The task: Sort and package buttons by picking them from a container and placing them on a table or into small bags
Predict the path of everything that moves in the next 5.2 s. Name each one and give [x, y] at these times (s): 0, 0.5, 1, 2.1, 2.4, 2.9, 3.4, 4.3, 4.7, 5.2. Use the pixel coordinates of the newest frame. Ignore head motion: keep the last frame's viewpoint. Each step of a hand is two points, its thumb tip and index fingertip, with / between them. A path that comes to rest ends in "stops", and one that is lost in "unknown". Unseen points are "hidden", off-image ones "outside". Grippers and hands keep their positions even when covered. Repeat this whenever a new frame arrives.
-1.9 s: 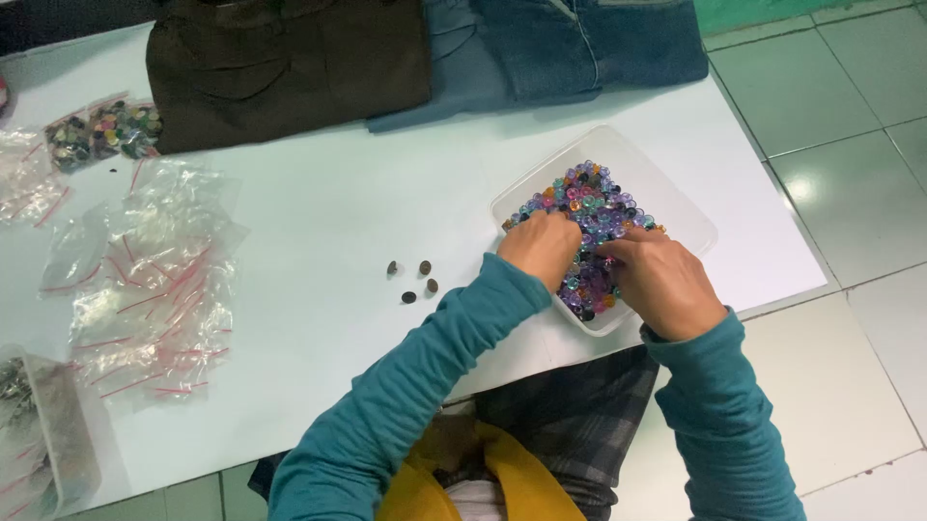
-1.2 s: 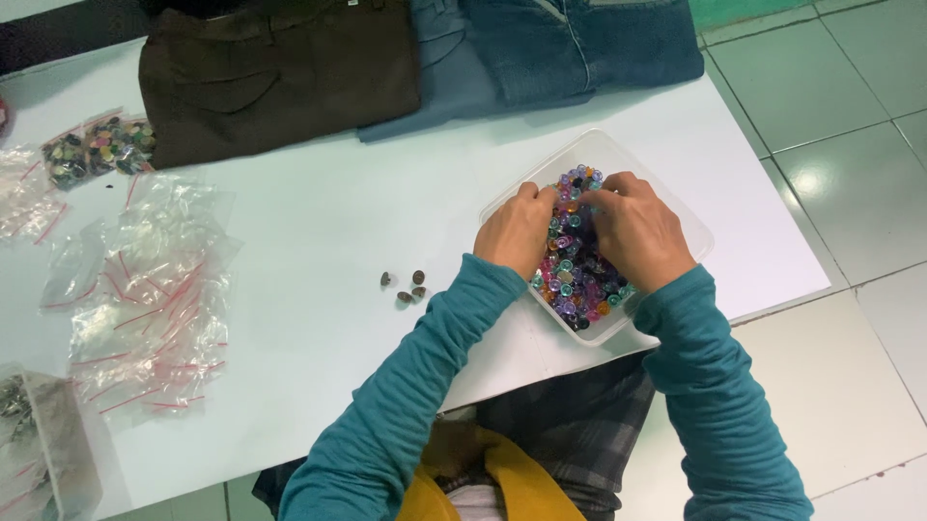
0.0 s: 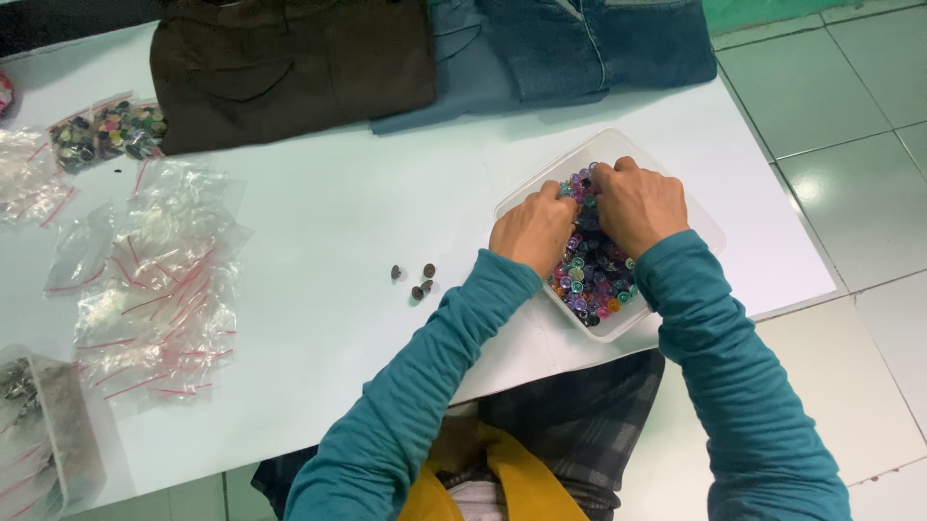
dark round metal button: hidden [581, 203] [570, 213] [563, 211] [562, 214] [523, 232] [404, 239] [400, 245] stops
dark round metal button: hidden hidden hidden hidden hidden [556, 230] [423, 246] stops
left hand: [566, 228]/[564, 220] [577, 214]/[566, 209] [562, 217]/[554, 211] [552, 218]/[547, 214] [553, 220]/[548, 215] [512, 239]/[508, 233] [392, 249]/[389, 246] [439, 243]/[443, 231] [541, 250]/[550, 247] [557, 253]/[555, 235]
right hand: [607, 195]/[602, 193] [611, 196]/[600, 198] [594, 227]/[575, 211] [606, 219]/[602, 216] [603, 221]/[603, 218] [558, 227]/[557, 222] [426, 239]/[421, 238] [478, 300]/[463, 291] [568, 301]/[565, 273] [598, 230]/[599, 217]

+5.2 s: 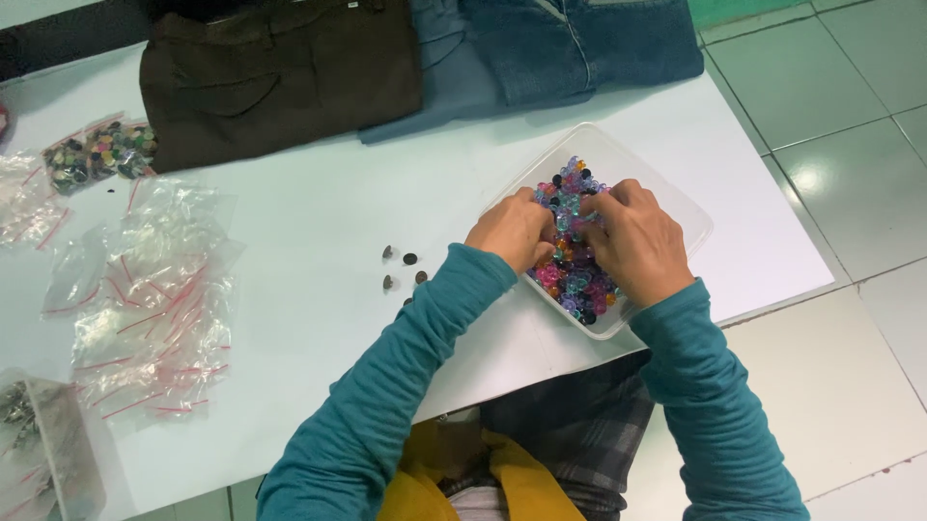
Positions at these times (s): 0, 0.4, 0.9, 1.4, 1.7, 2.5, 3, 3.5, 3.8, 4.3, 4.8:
clear plastic tub of colorful buttons: [595, 230] [595, 230] [595, 230] [595, 230] [595, 230] [595, 230] [595, 230] [595, 230] [595, 230] [595, 230] [586, 253]
dark round metal button: hidden hidden hidden hidden hidden [446, 289] [399, 320] [400, 313] stops
dark round metal button: hidden hidden hidden hidden hidden [560, 259] [409, 318] stops
left hand: [547, 253]/[544, 235] [548, 256]/[536, 232] [546, 260]/[549, 243] [554, 250]/[554, 232] [557, 249]/[551, 239] [433, 297]/[428, 292] [397, 325]/[384, 327] [389, 319]/[375, 307] [432, 304]/[439, 293] [559, 255]/[565, 243] [532, 243]/[543, 230]
right hand: [586, 229]/[586, 216] [585, 223]/[587, 218] [583, 226]/[584, 220] [607, 270]/[592, 261] [599, 275]/[586, 262] [557, 258]/[560, 247] [413, 320]/[412, 317] [415, 319]/[409, 306] [494, 334]/[478, 321] [581, 329]/[553, 325] [573, 315]/[521, 287]

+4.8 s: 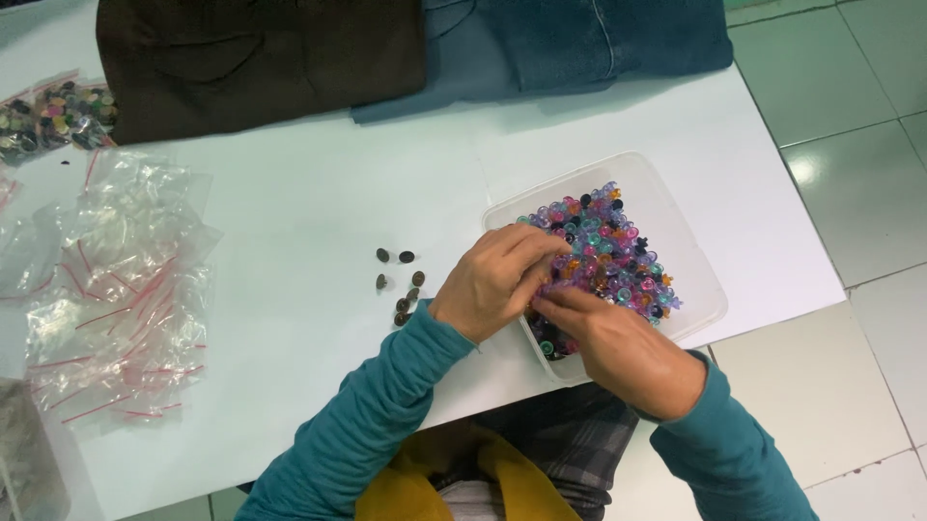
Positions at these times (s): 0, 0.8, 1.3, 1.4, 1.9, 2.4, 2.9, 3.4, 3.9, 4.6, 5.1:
left hand: [551, 260]/[565, 247] [540, 263]/[560, 251] [538, 265]/[557, 251] [539, 262]/[556, 249] [539, 263]/[555, 249] [539, 263]/[555, 249] [538, 262]/[554, 249] [568, 291]/[569, 277] [564, 279]/[567, 287] [540, 265]/[556, 252] [531, 253]/[555, 242]
right hand: [585, 333]/[532, 300] [641, 244]/[629, 237] [622, 260]/[615, 237] [615, 287]/[616, 282] [624, 271]/[620, 260] [596, 284]/[605, 290] [601, 274]/[603, 275] [591, 285]/[589, 271] [595, 289]/[580, 280] [587, 291]/[568, 275] [545, 287]/[552, 271]

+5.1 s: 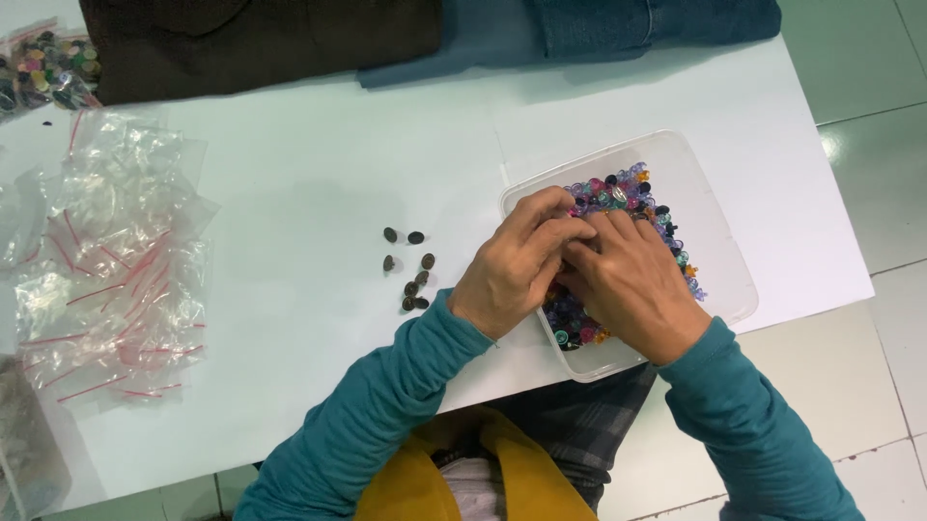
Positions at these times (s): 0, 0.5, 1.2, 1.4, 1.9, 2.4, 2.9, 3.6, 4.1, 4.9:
small clear zip bag with red seal: hidden hidden hidden hidden hidden hidden hidden hidden [46, 421] [214, 403]
left hand: [558, 237]/[587, 227] [599, 263]/[604, 224] [572, 227]/[587, 200] [574, 229]/[589, 202] [571, 313]/[581, 288] [378, 354]/[380, 334] [382, 345]/[361, 311] [217, 376]/[197, 357] [40, 437]/outside [220, 403]/[207, 396]
right hand: [566, 272]/[573, 254] [594, 249]/[594, 247] [563, 260]/[552, 248] [563, 261]/[555, 243] [592, 251]/[591, 228] [421, 352]/[418, 344] [416, 336]/[408, 325] [282, 373]/[270, 369] [89, 402]/[59, 386] [242, 385]/[203, 385]

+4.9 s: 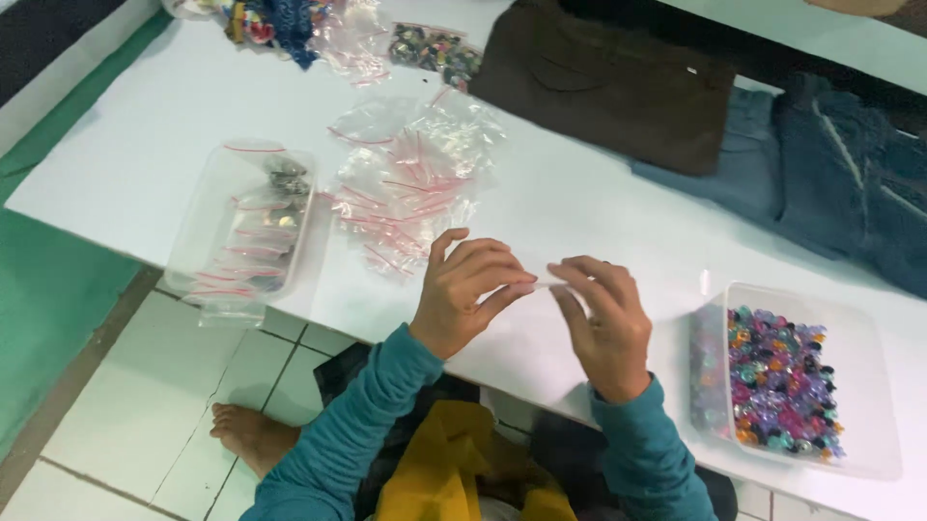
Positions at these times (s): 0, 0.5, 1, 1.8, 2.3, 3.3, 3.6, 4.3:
small clear zip bag with red seal: [542, 285] [636, 241] [610, 252] [589, 232] [596, 251] [600, 234] [602, 240] [603, 249]
dark round metal button: [622, 281] [622, 281] [622, 277] [621, 271] [619, 250] hidden hidden hidden
left hand: [535, 289]/[533, 280] [624, 241]/[614, 240] [617, 285]/[633, 234] [594, 255]/[600, 210] [600, 276]/[609, 229] [611, 266]/[614, 218] [613, 273]/[618, 225] [613, 278]/[617, 234]
right hand: [557, 286]/[552, 269] [638, 251]/[652, 243] [616, 268]/[616, 267] [615, 271]/[616, 254] [627, 254]/[626, 243] [612, 284]/[612, 270] [607, 281]/[604, 272] [644, 271]/[643, 265]

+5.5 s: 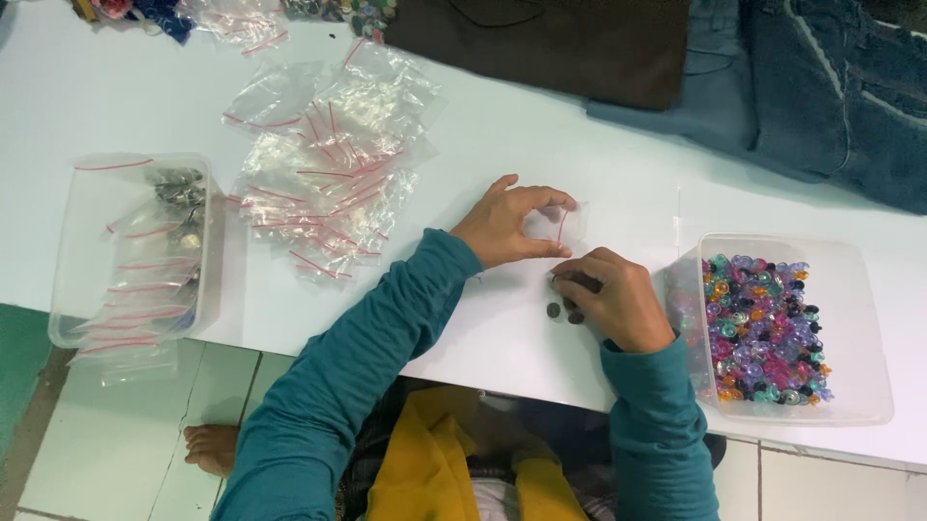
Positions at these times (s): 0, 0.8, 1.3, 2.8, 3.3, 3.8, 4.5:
small clear zip bag with red seal: [556, 226] [560, 235] [563, 238] [562, 237] [540, 198] [558, 231] [567, 247]
dark round metal button: [575, 318] [575, 318] [575, 318] [575, 318] [579, 307] [590, 266] hidden
left hand: [567, 259]/[572, 206] [571, 267]/[579, 216] [572, 268]/[578, 218] [570, 271]/[579, 220] [560, 232]/[560, 183] [573, 265]/[577, 215] [579, 282]/[586, 234]
right hand: [556, 282]/[559, 270] [608, 246]/[608, 242] [619, 239]/[612, 234] [607, 248]/[607, 237] [565, 319]/[564, 294] [593, 275]/[592, 263] [608, 244]/[607, 233]

